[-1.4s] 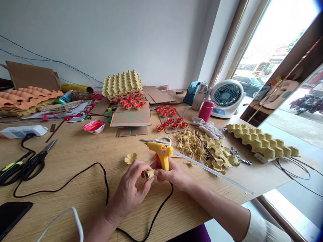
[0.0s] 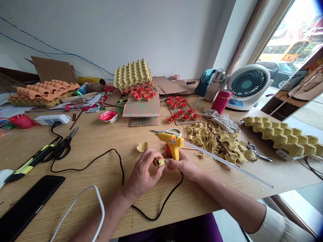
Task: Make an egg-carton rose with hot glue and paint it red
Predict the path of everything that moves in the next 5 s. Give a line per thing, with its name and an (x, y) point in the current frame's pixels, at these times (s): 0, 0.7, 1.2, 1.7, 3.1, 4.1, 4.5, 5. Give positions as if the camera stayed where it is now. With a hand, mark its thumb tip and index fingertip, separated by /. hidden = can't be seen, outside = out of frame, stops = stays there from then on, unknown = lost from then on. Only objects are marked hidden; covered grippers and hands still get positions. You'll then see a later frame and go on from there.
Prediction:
yellow hot glue gun: (173, 142) (175, 140) (175, 140) (175, 140) (178, 139) (177, 141) (177, 141) (172, 150)
rolled egg-carton rose bud: (159, 162) (161, 161) (161, 158) (159, 158) (159, 157) (154, 151) (145, 149) (143, 148)
left hand: (160, 163)/(162, 163) (158, 162)/(165, 158) (159, 160)/(167, 153) (155, 161)/(163, 151) (157, 160)/(160, 149) (155, 155)/(153, 147) (146, 152)/(147, 146) (146, 149)/(145, 144)
right hand: (165, 162)/(165, 151) (165, 160)/(167, 148) (165, 160)/(167, 149) (166, 157)/(167, 149) (168, 153)/(169, 146) (171, 150)/(168, 149) (181, 147)/(169, 151) (177, 155)/(164, 159)

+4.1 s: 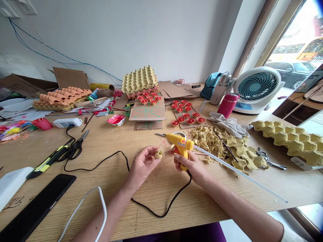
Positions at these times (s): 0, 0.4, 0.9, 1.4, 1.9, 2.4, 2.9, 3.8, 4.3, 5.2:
yellow hot glue gun: (181, 145) (181, 145) (175, 154) (182, 147) (182, 147) (174, 154) (174, 154) (174, 154) (174, 155) (178, 151)
rolled egg-carton rose bud: (158, 155) (150, 152) (148, 151) (149, 148) (151, 150) stops
left hand: (159, 158)/(158, 151) (151, 155)/(152, 149) (151, 152)/(150, 148) (147, 149)/(151, 146) (150, 152)/(152, 145) (152, 154)/(151, 147) stops
right hand: (175, 154)/(173, 153) (185, 152)/(173, 155) (181, 159)/(168, 162) (188, 153)/(174, 157) (188, 154)/(173, 157) (178, 161)/(167, 165) (177, 160)/(169, 165) (177, 161)/(169, 165) (176, 165)/(172, 170) (181, 158)/(170, 161)

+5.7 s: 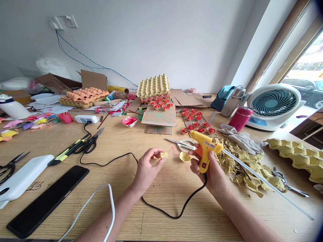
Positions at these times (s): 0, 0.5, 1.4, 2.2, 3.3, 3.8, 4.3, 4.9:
yellow hot glue gun: (206, 145) (203, 146) (196, 141) (190, 144) (193, 147) stops
rolled egg-carton rose bud: (164, 155) (156, 150) (145, 141) (172, 164) (176, 165) (176, 166) stops
left hand: (162, 159)/(163, 153) (156, 152)/(155, 147) (148, 144)/(142, 140) (170, 166)/(171, 162) (174, 169)/(175, 165) (173, 169)/(174, 166) (173, 170)/(175, 167) (174, 170)/(176, 169)
right hand: (210, 150)/(196, 148) (206, 148)/(196, 149) (196, 143)/(197, 147) (192, 147)/(195, 148) (181, 169)/(180, 164) (180, 169)/(180, 165) (181, 170)/(180, 167) (180, 171)/(180, 168)

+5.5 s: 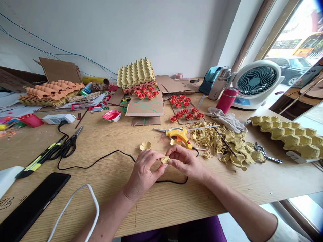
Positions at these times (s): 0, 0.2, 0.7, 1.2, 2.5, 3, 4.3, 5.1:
rolled egg-carton rose bud: (165, 160) (165, 159) (165, 157) (166, 155) (167, 158) (168, 152) (163, 155) (164, 156)
left hand: (164, 162)/(165, 161) (163, 161)/(164, 159) (163, 160)/(163, 157) (163, 155)/(162, 155) (163, 156)/(162, 156) (143, 148)/(143, 146) (160, 158)/(162, 151) (161, 158)/(159, 155)
right hand: (168, 161)/(169, 159) (168, 161)/(168, 159) (168, 159)/(169, 155) (169, 158)/(169, 152) (166, 162)/(169, 159) (168, 157)/(170, 153) (167, 158)/(166, 156) (168, 158)/(163, 155)

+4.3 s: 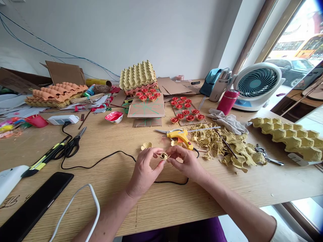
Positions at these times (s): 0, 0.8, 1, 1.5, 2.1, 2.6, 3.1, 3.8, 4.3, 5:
yellow hot glue gun: (180, 136) (180, 136) (180, 136) (180, 136) (180, 135) (186, 126) (193, 125) (202, 124) (199, 124) (178, 135)
rolled egg-carton rose bud: (164, 156) (165, 156) (166, 157) (165, 157) (142, 143) (156, 154) (158, 155) stops
round egg-carton petal cup: (174, 143) (174, 143) (174, 143) (174, 143) (174, 143) (174, 143) (174, 143) (182, 146) (160, 142) (143, 141)
left hand: (160, 158)/(163, 152) (162, 158)/(160, 156) (162, 159)/(160, 157) (163, 159)/(162, 152) (144, 145)/(141, 143) (154, 157)/(158, 153) (147, 154)/(154, 147) (175, 150)/(175, 147) (156, 144)/(157, 147) (149, 143)/(147, 134)
right hand: (168, 159)/(167, 157) (169, 159)/(164, 155) (169, 159)/(164, 156) (170, 158)/(163, 158) (182, 143)/(184, 139) (188, 135)/(186, 134) (195, 139)/(191, 133) (202, 139)/(192, 135) (199, 136)/(192, 132) (181, 139)/(184, 141)

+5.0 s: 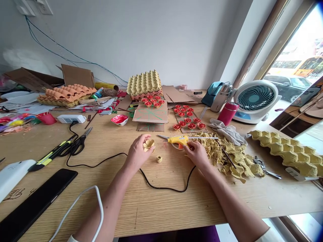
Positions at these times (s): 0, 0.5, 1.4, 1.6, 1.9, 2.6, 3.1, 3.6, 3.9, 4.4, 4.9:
lobed egg-carton petal cup: (150, 150) (150, 150) (158, 149) (162, 154) (164, 158) (166, 157) (166, 156) (163, 158) stops
round egg-carton petal cup: (149, 145) (186, 154) (180, 153) (168, 149) (169, 154) (171, 154) (170, 154) (167, 156) stops
left hand: (152, 147)/(151, 138) (171, 159)/(178, 150) (154, 148)/(153, 148) (164, 153)/(163, 151) (168, 154)/(170, 151) (168, 153)/(172, 149) (173, 155)/(171, 151) (167, 155)/(167, 152) (167, 158)/(168, 156) (168, 157)/(170, 155) (166, 155)/(170, 151)
right hand: (183, 146)/(186, 148) (175, 152)/(175, 154) (181, 145)/(181, 150) (172, 145)/(172, 148) (173, 149)/(173, 152) (175, 150)/(175, 151) (175, 150)/(173, 152) (172, 152)/(171, 152) (171, 152)/(170, 154) (172, 152)/(173, 156) (174, 148)/(176, 153)

